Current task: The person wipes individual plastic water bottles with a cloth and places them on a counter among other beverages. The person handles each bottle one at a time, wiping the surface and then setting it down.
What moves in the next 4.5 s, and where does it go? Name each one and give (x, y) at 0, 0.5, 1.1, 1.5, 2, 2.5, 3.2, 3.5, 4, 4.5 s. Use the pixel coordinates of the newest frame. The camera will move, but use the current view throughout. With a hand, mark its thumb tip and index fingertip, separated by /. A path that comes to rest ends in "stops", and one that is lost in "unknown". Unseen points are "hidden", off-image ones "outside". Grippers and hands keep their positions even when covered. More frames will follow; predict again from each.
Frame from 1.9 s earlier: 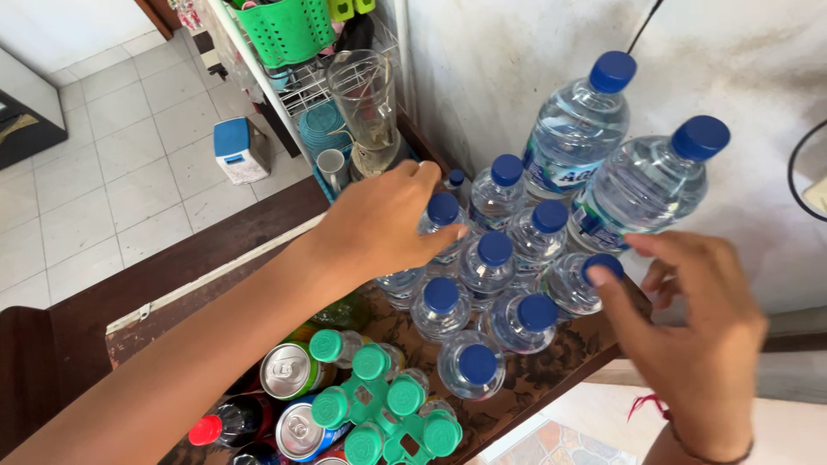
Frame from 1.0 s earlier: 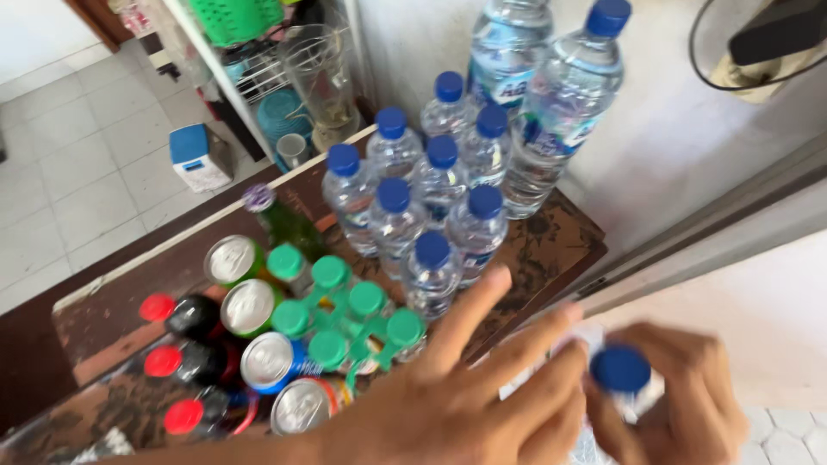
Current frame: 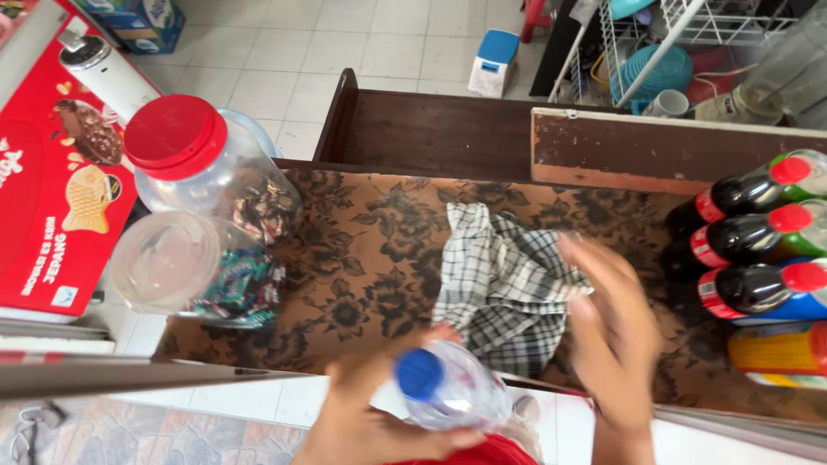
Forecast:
small water bottle with blue cap: (452, 387) (410, 300) (378, 294) (369, 295) (403, 297) (362, 301) (359, 318) (394, 316) (386, 316) (414, 287)
black and white checked cloth: (504, 287) (551, 305) (419, 284) (397, 279) (457, 304) (412, 304) (409, 307) (471, 329) (428, 301) (482, 324)
left hand: (462, 437)/(439, 339) (392, 317)/(363, 269) (373, 293)/(366, 263) (364, 297)/(355, 274) (363, 300)/(353, 259) (324, 269)/(335, 281) (358, 301)/(368, 299) (347, 296)/(347, 284) (382, 288)/(365, 269) (354, 269)/(360, 254)
right hand: (553, 314)/(549, 272) (544, 314)/(549, 279) (449, 327)/(428, 286) (386, 311)/(389, 262) (480, 280)/(470, 257) (385, 317)/(402, 279) (415, 330)/(420, 288) (473, 308)/(470, 293) (411, 314)/(416, 272) (480, 271)/(479, 265)

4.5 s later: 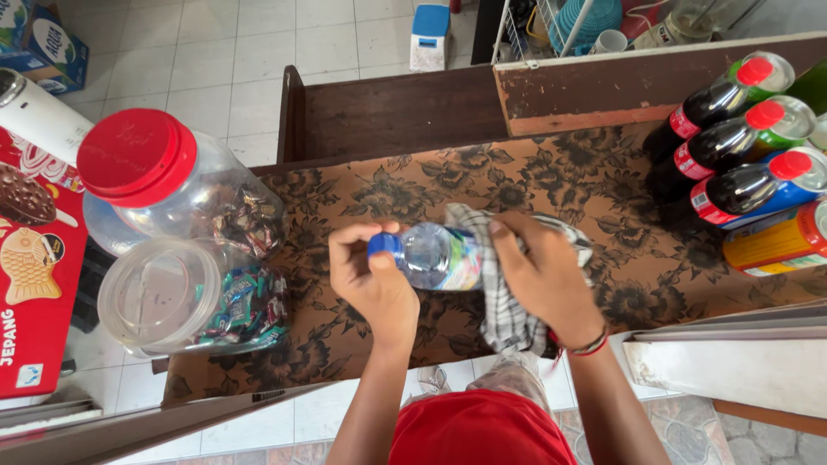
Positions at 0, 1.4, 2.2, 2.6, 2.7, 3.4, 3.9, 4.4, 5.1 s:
small water bottle with blue cap: (439, 256) (415, 293) (404, 281) (452, 281) (454, 280) (548, 262) (518, 242) (469, 271) (404, 302)
black and white checked cloth: (517, 278) (478, 265) (483, 267) (540, 277) (536, 278) (535, 298) (532, 255) (497, 300) (488, 296)
left hand: (378, 247)/(375, 234) (398, 273)/(394, 250) (402, 275)/(393, 245) (357, 259)/(382, 252) (363, 251)/(383, 250) (536, 258)/(556, 189) (525, 266)/(494, 158) (488, 275)/(471, 217) (355, 295)/(350, 275)
right hand: (500, 227)/(493, 222) (460, 297)/(461, 255) (434, 327)/(445, 276) (538, 270)/(533, 251) (532, 269)/(527, 250) (611, 268)/(566, 225) (549, 224)/(531, 205) (503, 280)/(501, 249) (478, 275)/(473, 259)

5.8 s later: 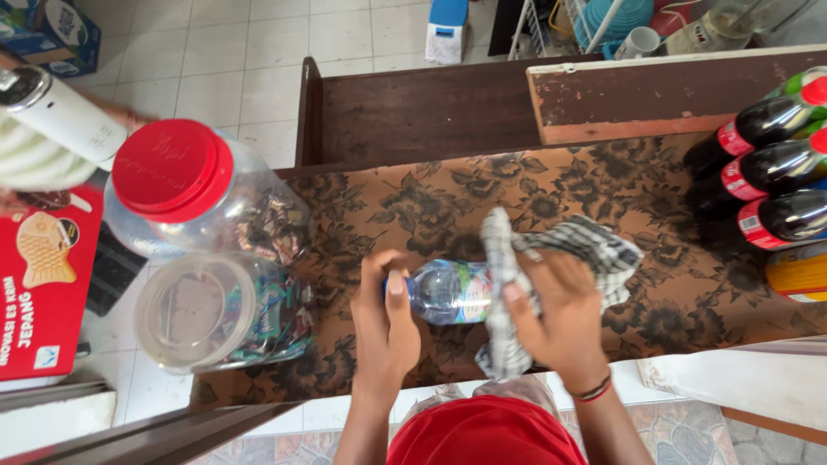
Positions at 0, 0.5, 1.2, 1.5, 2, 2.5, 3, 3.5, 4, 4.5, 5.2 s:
small water bottle with blue cap: (450, 292) (440, 295) (461, 321) (468, 308) (487, 317) (505, 312) (468, 302) (500, 308) (474, 302) (614, 352) outside
black and white checked cloth: (549, 278) (506, 286) (518, 298) (524, 282) (521, 304) (574, 299) (509, 286) (545, 302) (543, 310) (624, 247) (633, 228)
left hand: (396, 276)/(404, 260) (448, 297)/(427, 271) (447, 293)/(438, 300) (447, 295)/(433, 282) (450, 299)/(472, 289) (460, 309)/(464, 303) (489, 310)/(479, 251) (478, 298)/(441, 277) (428, 286)/(417, 256) (610, 351)/(589, 301) outside
right hand: (510, 283)/(517, 257) (481, 293)/(485, 262) (499, 308)/(500, 274) (516, 298)/(516, 265) (520, 302)/(509, 268) (570, 278)/(563, 280) (500, 333)/(508, 275) (548, 283)/(535, 279) (533, 302)/(544, 287) (611, 236)/(625, 216) outside

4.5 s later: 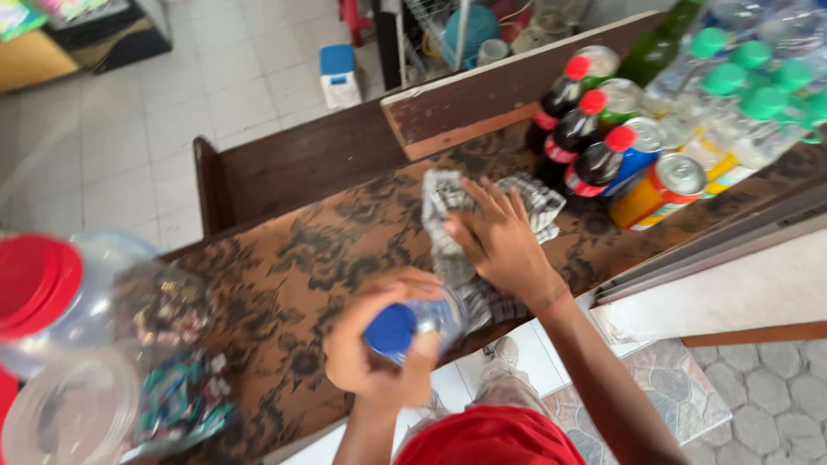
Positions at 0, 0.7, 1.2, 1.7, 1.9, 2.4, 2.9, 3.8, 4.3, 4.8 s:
small water bottle with blue cap: (416, 325) outside outside outside outside outside outside stops
small water bottle with blue cap: hidden (797, 33) (797, 33) (797, 33) (797, 33) (797, 33) (797, 33) (809, 31) outside outside
left hand: (425, 326)/(395, 290) outside outside outside outside outside outside outside outside outside
right hand: (455, 233)/(462, 214) (805, 327)/(789, 291) outside outside outside outside outside outside outside outside

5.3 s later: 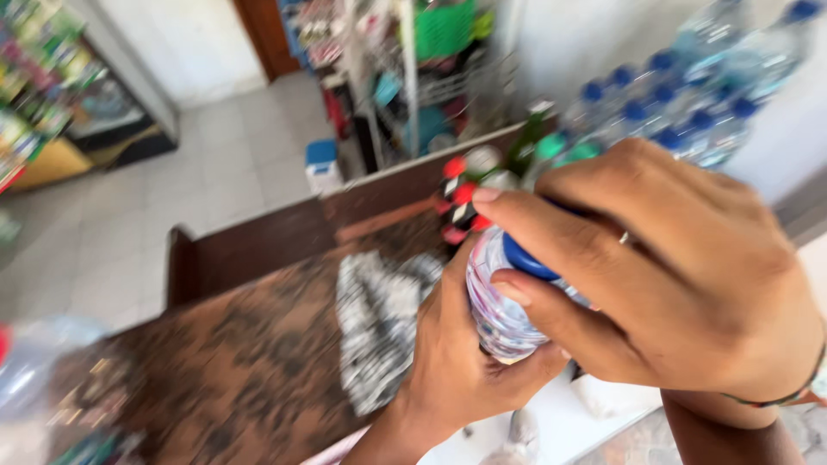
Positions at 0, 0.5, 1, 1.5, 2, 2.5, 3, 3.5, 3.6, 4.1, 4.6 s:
small water bottle with blue cap: (510, 291) (306, 346) (318, 330) (329, 326) (327, 354) (351, 349) (342, 348) (342, 357) (340, 372) (346, 377) (352, 359)
black and white checked cloth: (384, 323) (384, 323) (436, 301) (359, 294) (350, 315) (380, 312) (379, 309) (353, 326) (354, 335) (355, 332) (380, 319)
left hand: (563, 337)/(486, 235) (348, 358)/(312, 326) (340, 327)/(305, 311) (316, 331)/(303, 300) (333, 356)/(332, 331) (334, 368)/(331, 342) (314, 355)/(316, 348) (324, 344)/(327, 344) (300, 354)/(315, 364) (341, 366)/(355, 371) (325, 368)/(340, 356)
right hand: (503, 269)/(503, 192) (390, 310)/(384, 270) (452, 317)/(453, 307) (377, 305)/(378, 289) (375, 350)/(356, 319) (408, 322)/(391, 299) (403, 332)/(396, 306) (376, 340)/(365, 307) (377, 351)/(366, 317) (392, 338)/(378, 315) (400, 326)/(388, 311)

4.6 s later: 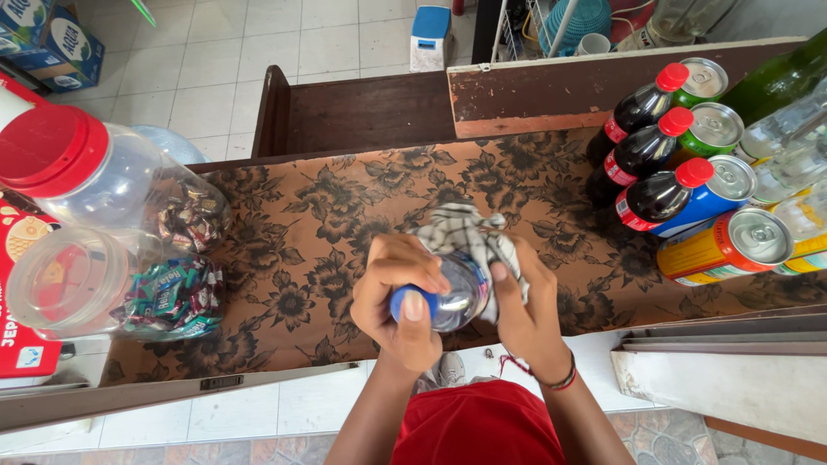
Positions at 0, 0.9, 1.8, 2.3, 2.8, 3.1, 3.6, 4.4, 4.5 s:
small water bottle with blue cap: (447, 292) (431, 309) (428, 281) (434, 292) (450, 312) (464, 290) (465, 287) (458, 303) (461, 303)
black and white checked cloth: (472, 248) (448, 260) (475, 250) (446, 241) (460, 252) (477, 237) (473, 233) (463, 247) (466, 248)
left hand: (418, 295)/(431, 283) (411, 294)/(426, 285) (377, 274)/(390, 263) (387, 277)/(411, 298) (423, 298)/(451, 319) (429, 300)/(453, 321) (426, 296)/(451, 317) (425, 306)/(456, 322) (425, 307)/(456, 322)
right hand: (496, 263)/(482, 241) (477, 288)/(465, 250) (490, 266)/(484, 242) (476, 264)/(467, 232) (499, 278)/(482, 244) (509, 255)/(491, 230) (509, 257)/(488, 228) (506, 283)/(484, 246) (506, 278)/(485, 242)

